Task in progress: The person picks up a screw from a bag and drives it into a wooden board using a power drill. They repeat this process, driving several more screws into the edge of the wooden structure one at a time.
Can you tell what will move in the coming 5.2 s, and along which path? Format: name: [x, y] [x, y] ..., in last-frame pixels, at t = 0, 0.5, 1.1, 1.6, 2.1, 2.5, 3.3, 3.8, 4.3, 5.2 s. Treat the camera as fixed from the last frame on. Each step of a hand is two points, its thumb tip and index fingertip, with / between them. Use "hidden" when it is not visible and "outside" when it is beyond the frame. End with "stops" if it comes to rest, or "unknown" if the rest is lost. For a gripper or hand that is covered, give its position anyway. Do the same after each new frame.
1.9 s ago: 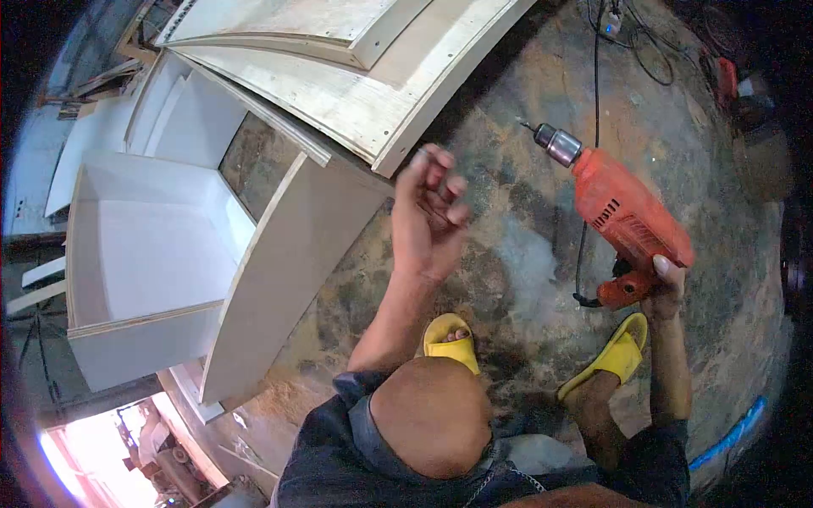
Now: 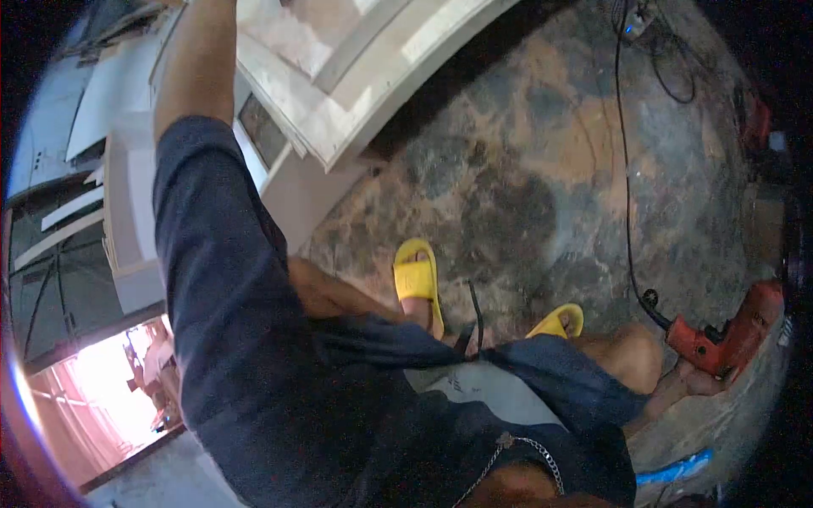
orange corded power drill: hidden hidden [754, 293] [589, 229] [533, 251] [525, 254] [487, 251] [469, 255] [473, 245] [470, 229]
small metal screw: hidden hidden hidden [370, 199] [395, 188] [397, 194] [374, 178] [369, 176] [377, 158] [374, 151]

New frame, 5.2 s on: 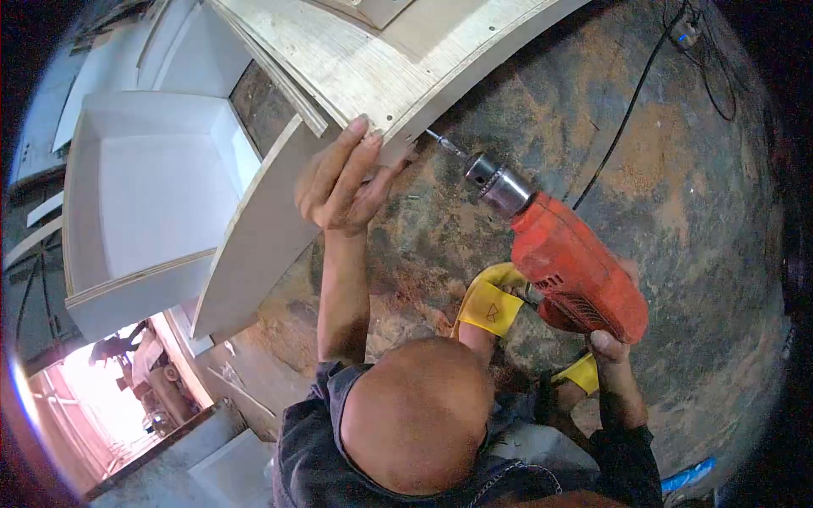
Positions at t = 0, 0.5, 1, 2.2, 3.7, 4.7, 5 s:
orange corded power drill: [568, 260] [565, 261] [559, 259] [545, 252] [525, 265] [513, 264] [520, 264]
small metal screw: [433, 135] [431, 137] [423, 139] [412, 140] stops
left hand: [399, 143]/[374, 131] [401, 139]/[373, 125] [393, 145]/[382, 137] [399, 146]/[380, 137] [385, 155]/[352, 87] [385, 152]/[357, 92] [340, 130]/[326, 87]
right hand: [598, 336]/[605, 252] [594, 338]/[604, 253] [588, 335]/[599, 252] [578, 322]/[584, 246] [540, 335]/[574, 253] [530, 317]/[570, 261] [532, 318]/[575, 258]

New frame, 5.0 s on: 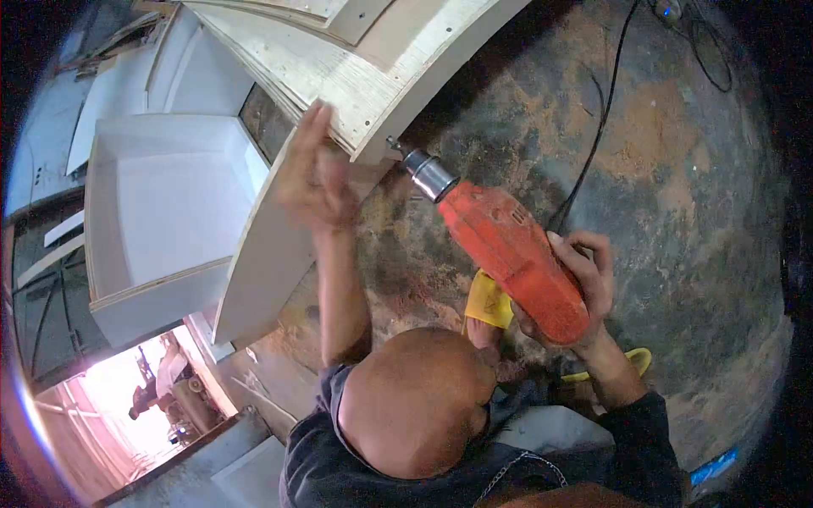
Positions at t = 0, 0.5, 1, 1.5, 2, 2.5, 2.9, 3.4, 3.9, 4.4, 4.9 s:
orange corded power drill: [503, 248] [498, 248] [510, 274] [505, 251] [510, 292] [534, 223] [599, 212] [619, 217] [618, 229] [632, 222] [638, 235]
small metal screw: [390, 140] [392, 141] [398, 154] [395, 141] [393, 171] [383, 137] [383, 137] [383, 137] hidden hidden hidden
left hand: [320, 139]/[311, 102] [279, 22]/[259, 37] [282, 31]/[268, 32] [278, 32]/[258, 31] [279, 40]/[252, 31] [264, 50]/[240, 48] [391, 144]/[338, 109] [368, 146]/[346, 121] [363, 141]/[358, 123] [378, 128]/[378, 105] [397, 111]/[397, 82]
right hand: [521, 301]/[557, 236] [514, 303]/[552, 237] [563, 258]/[572, 252] [525, 303]/[559, 242] [543, 282]/[565, 271] [566, 279]/[573, 213] [644, 261]/[625, 221] [660, 268]/[640, 229] [657, 282]/[643, 229] [668, 282]/[656, 225] [665, 301]/[662, 236]

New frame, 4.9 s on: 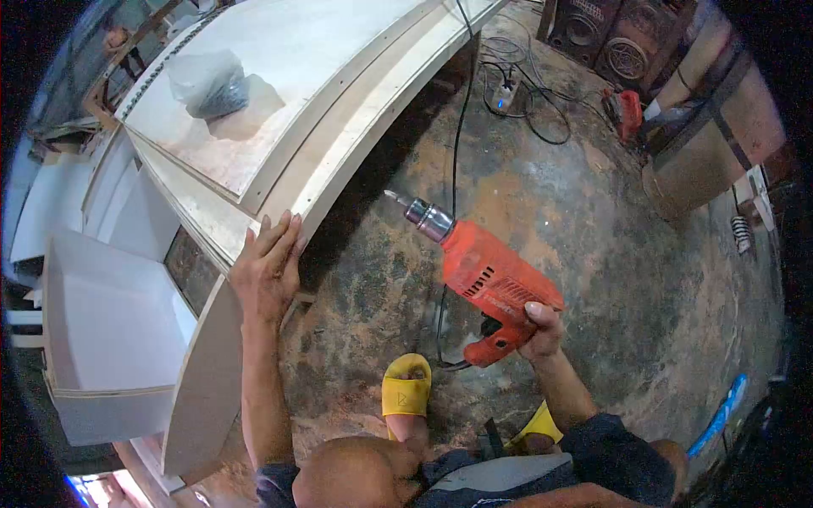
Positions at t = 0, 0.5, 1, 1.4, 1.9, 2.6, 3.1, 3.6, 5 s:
orange corded power drill: [490, 273] [545, 237] [554, 158] [550, 158] [552, 113] [568, 125] [614, 128] [608, 133] [507, 188]
left hand: [299, 237]/[299, 215] [313, 208]/[315, 178] [307, 208]/[316, 187] [264, 212]/[264, 185] [279, 279]/[271, 283] [211, 46]/[207, 47] [177, 101]/[173, 102] [205, 58]/[203, 59] [397, 163]/[389, 157]
right hand: [533, 302]/[512, 266] [584, 280]/[563, 247] [591, 201]/[577, 170] [583, 183]/[562, 164] [583, 134]/[562, 122] [591, 142]/[568, 126] [630, 147]/[610, 129] [630, 151]/[615, 138] [549, 185]/[520, 174]

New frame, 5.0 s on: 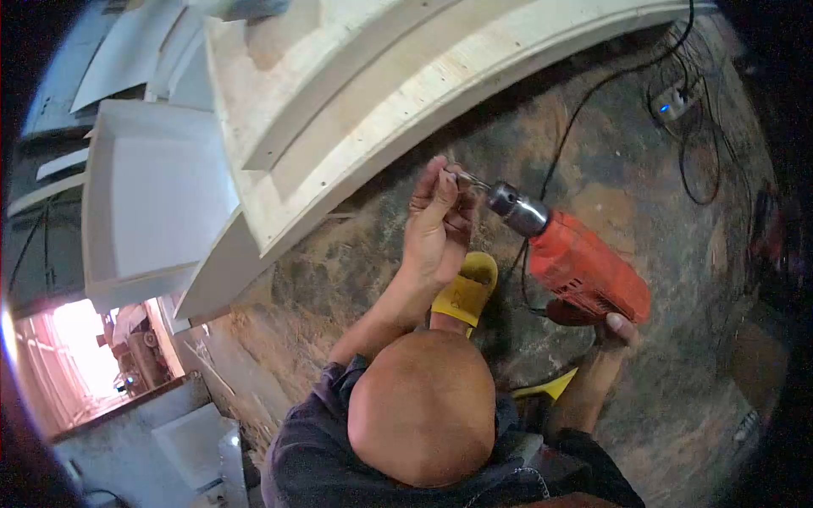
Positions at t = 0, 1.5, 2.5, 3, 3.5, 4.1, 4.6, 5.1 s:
orange corded power drill: [578, 264] [530, 270] [508, 271] [505, 272] [508, 270] [486, 281] [493, 274] [477, 286]
small metal screw: [455, 171] [407, 181] [395, 184] [397, 181] [401, 178] [377, 191] stops
left hand: [440, 178]/[438, 158] [339, 185]/[340, 161] [338, 194]/[330, 195] [350, 196]/[335, 194] [314, 216]/[281, 192] [333, 189]/[322, 135] [335, 187]/[322, 124] [343, 193]/[327, 126]
right hand: [614, 314]/[612, 250] [558, 317]/[558, 258] [533, 317]/[536, 267] [526, 323]/[532, 268] [533, 323]/[531, 267] [516, 327]/[519, 271] [523, 314]/[523, 263] [495, 334]/[504, 282]

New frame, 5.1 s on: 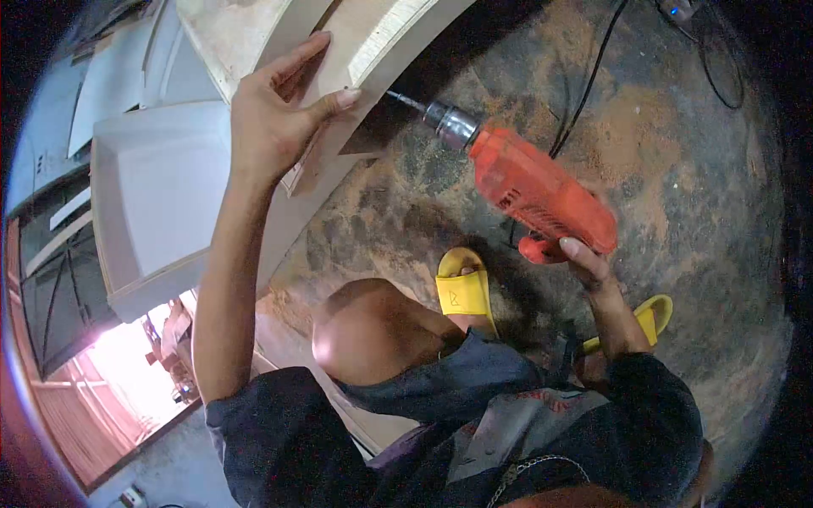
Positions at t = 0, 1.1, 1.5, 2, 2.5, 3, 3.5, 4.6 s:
orange corded power drill: [535, 188] [506, 200] [489, 214] [488, 215] [488, 210] [485, 205] [484, 206] [488, 229]
small metal screw: [395, 95] [383, 99] [379, 101] [380, 104] [377, 105] [374, 103] [374, 102] [381, 123]
right hand: [568, 241]/[563, 182] [529, 257]/[542, 193] [505, 270]/[533, 204] [502, 274]/[532, 209] [505, 266]/[534, 201] [506, 259]/[538, 194] [510, 257]/[539, 197] [524, 244]/[535, 211]

